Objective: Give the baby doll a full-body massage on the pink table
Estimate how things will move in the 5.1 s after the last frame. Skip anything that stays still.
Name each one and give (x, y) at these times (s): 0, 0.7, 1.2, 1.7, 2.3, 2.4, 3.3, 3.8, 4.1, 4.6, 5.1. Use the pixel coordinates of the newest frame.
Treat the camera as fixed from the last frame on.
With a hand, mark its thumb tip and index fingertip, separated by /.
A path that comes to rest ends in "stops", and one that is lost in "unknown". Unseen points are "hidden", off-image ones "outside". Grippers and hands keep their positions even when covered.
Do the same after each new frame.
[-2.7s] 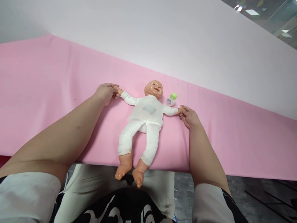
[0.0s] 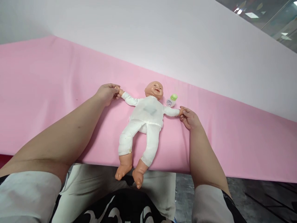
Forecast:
left hand: (121, 92)/(120, 88) (120, 88)/(120, 90) (123, 92)/(123, 89) (128, 88)/(123, 86) (141, 112)/(145, 107) (141, 105)/(142, 100) (138, 111)/(143, 106) (136, 103)/(138, 98) (124, 91)/(121, 92) (133, 102)/(134, 94) (139, 109)/(142, 104)
right hand: (181, 111)/(181, 108) (184, 106)/(183, 112) (186, 104)/(183, 104) (181, 105)/(183, 106) (160, 119)/(157, 110) (165, 113)/(166, 104) (164, 118)/(166, 111) (167, 113)/(169, 105) (177, 109)/(179, 107) (167, 114)/(169, 107) (164, 115)/(164, 107)

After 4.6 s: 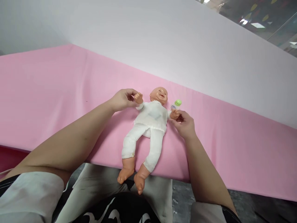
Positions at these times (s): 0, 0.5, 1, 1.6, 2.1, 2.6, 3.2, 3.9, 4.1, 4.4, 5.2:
left hand: (139, 106)/(140, 99) (144, 113)/(147, 108) (130, 99)/(127, 96) (143, 116)/(147, 111) (139, 104)/(139, 101) (132, 98)/(130, 97) (146, 117)/(148, 114) (132, 98)/(128, 99) (136, 99)/(134, 98) (145, 114)/(148, 109) (132, 97)/(129, 97)
right hand: (171, 119)/(173, 112) (167, 120)/(168, 112) (180, 115)/(185, 113) (164, 125)/(163, 120) (173, 116)/(177, 113) (182, 113)/(185, 111) (163, 124)/(160, 120) (181, 114)/(187, 110) (180, 114)/(190, 106) (165, 123)/(164, 117) (182, 114)/(187, 112)

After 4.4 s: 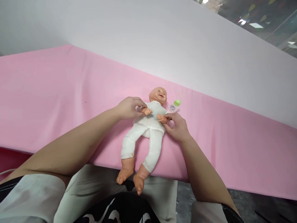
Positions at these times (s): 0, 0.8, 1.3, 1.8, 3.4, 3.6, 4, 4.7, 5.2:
baby doll in white outfit: (150, 122) (150, 121) (150, 122) (151, 122) (156, 123) stops
left hand: (144, 115)/(147, 110) (131, 97)/(129, 98) (141, 107)/(141, 102) (141, 105)/(140, 102) (148, 129)/(155, 119) (147, 122)/(151, 112) (151, 130)/(154, 124) (148, 121)/(152, 120) (149, 121)/(152, 121)
right hand: (165, 123)/(164, 118) (181, 114)/(187, 112) (172, 118)/(178, 107) (169, 119)/(171, 110) (169, 114)/(170, 107) (166, 116)/(162, 110) (175, 112)/(178, 107) (177, 112)/(182, 109) (171, 114)/(173, 109)

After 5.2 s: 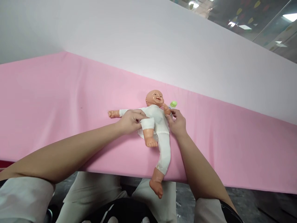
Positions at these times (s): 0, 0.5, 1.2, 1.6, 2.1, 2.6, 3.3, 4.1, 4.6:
left hand: (147, 124)/(150, 123) (150, 145)/(154, 145) (145, 121)/(148, 121) (148, 145)/(146, 146) (145, 124)/(145, 125) (145, 123)/(146, 125) (145, 126)/(147, 127) (145, 135)/(144, 137) (143, 126)/(141, 128)
right hand: (168, 115)/(169, 110) (180, 116)/(185, 114) (165, 117)/(166, 111) (181, 115)/(185, 114) (170, 115)/(171, 111) (171, 114)/(172, 108) (177, 112)/(182, 109) (184, 112)/(190, 109) (172, 113)/(174, 108)

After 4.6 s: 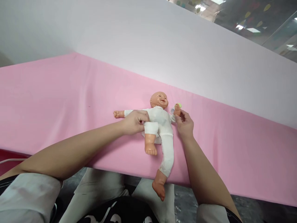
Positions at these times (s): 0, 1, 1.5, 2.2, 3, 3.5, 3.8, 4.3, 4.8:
baby doll in white outfit: (158, 126) (157, 126) (157, 127) (158, 126) (149, 119) stops
right hand: (175, 115)/(178, 110) (183, 115)/(187, 113) (167, 120)/(164, 114) (183, 119)/(192, 115) (158, 132)/(157, 117) (155, 134)/(156, 116) (162, 132)/(166, 121) (154, 133)/(155, 118) (148, 152)/(146, 143)

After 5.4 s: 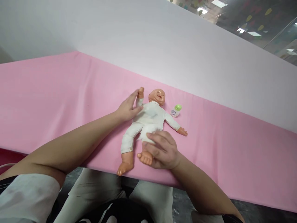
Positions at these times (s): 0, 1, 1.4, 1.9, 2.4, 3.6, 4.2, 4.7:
left hand: (143, 107)/(139, 89) (132, 96)/(132, 97) (141, 102)/(142, 95) (146, 111)/(151, 104) (130, 96)/(129, 97) (139, 102)/(138, 97) (140, 102)/(140, 92) (146, 109)/(150, 103)
right hand: (143, 157)/(142, 147) (136, 182)/(147, 165) (137, 176)/(142, 156) (152, 133)/(156, 123) (134, 184)/(145, 165) (142, 158)/(149, 145) (135, 174)/(141, 156) (148, 132)/(152, 118)

